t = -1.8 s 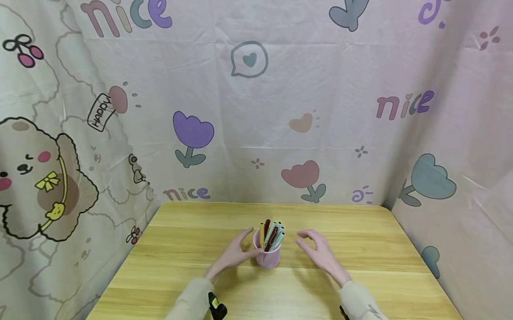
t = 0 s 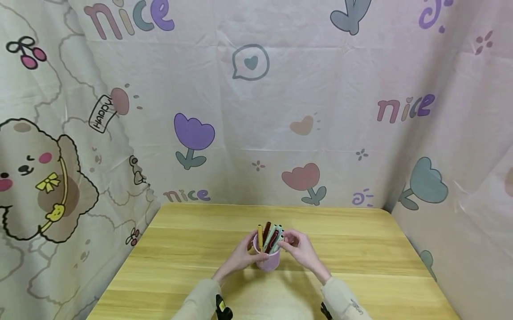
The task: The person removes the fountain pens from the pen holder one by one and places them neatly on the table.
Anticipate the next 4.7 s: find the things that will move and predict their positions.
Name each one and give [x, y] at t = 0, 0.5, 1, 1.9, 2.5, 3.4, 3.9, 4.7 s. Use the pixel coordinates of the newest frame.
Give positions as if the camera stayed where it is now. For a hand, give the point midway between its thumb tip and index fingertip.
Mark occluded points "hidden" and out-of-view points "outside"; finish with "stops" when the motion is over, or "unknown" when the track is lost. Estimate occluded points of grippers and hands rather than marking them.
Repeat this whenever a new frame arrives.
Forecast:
pale green fountain pen: [276, 246] [277, 243] [285, 236] [302, 229] [308, 244] [308, 259] [307, 263] [303, 268]
right hand: [275, 243] [280, 237] [291, 225] [307, 222] [307, 233] [304, 251] [300, 254] [295, 258]

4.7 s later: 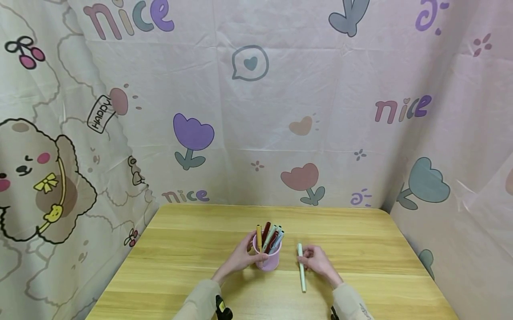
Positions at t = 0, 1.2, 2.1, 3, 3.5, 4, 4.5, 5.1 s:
right hand: [294, 258] [294, 257] [295, 250] [285, 244] [279, 243] [275, 240] [273, 244] [275, 245]

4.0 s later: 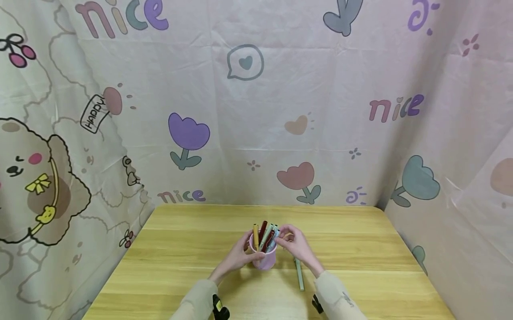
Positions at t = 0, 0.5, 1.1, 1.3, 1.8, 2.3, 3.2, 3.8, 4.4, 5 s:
light blue fountain pen: [273, 243] [273, 243] [273, 244] [273, 243] [277, 239] [281, 235] [299, 229] [307, 234] [309, 243] [308, 254]
right hand: [272, 239] [269, 243] [271, 243] [272, 242] [276, 235] [282, 228] [299, 217] [305, 221] [304, 232] [301, 244]

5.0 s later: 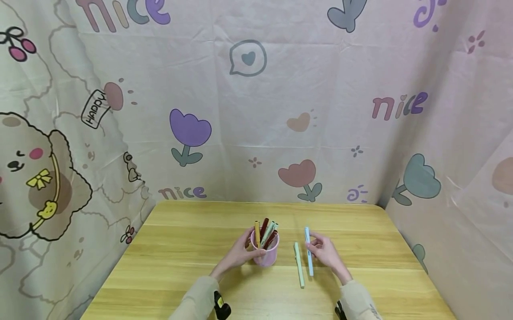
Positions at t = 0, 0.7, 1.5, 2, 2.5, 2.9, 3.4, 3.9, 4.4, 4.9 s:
light blue fountain pen: [309, 252] [308, 259] [308, 262] stops
right hand: [303, 242] [301, 250] [299, 255] stops

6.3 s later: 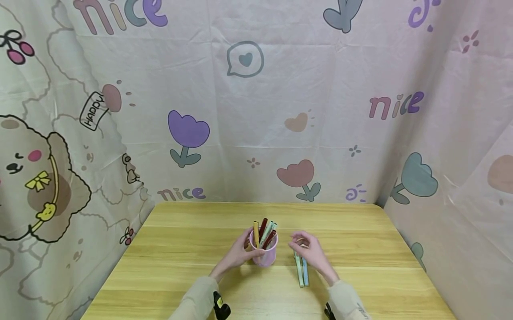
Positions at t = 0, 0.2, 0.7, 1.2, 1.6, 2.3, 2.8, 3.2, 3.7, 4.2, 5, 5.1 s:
dark red fountain pen: [269, 241] [269, 241] [269, 241] [269, 241] [269, 241] [270, 240] [276, 236] [285, 229] [297, 223] [305, 224] [316, 239] [316, 241]
right hand: [286, 243] [280, 243] [271, 239] [268, 239] [266, 240] [271, 237] [278, 231] [289, 225] [304, 219] [308, 219] [314, 227] [314, 229]

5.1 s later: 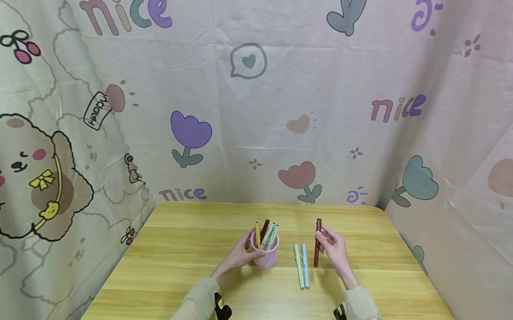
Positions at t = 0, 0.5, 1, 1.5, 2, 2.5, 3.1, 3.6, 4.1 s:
dark red fountain pen: [317, 243] [316, 250] [315, 256] [314, 262] [315, 263] stops
right hand: [315, 231] [311, 238] [309, 244] [307, 251] [308, 255] [306, 257] stops

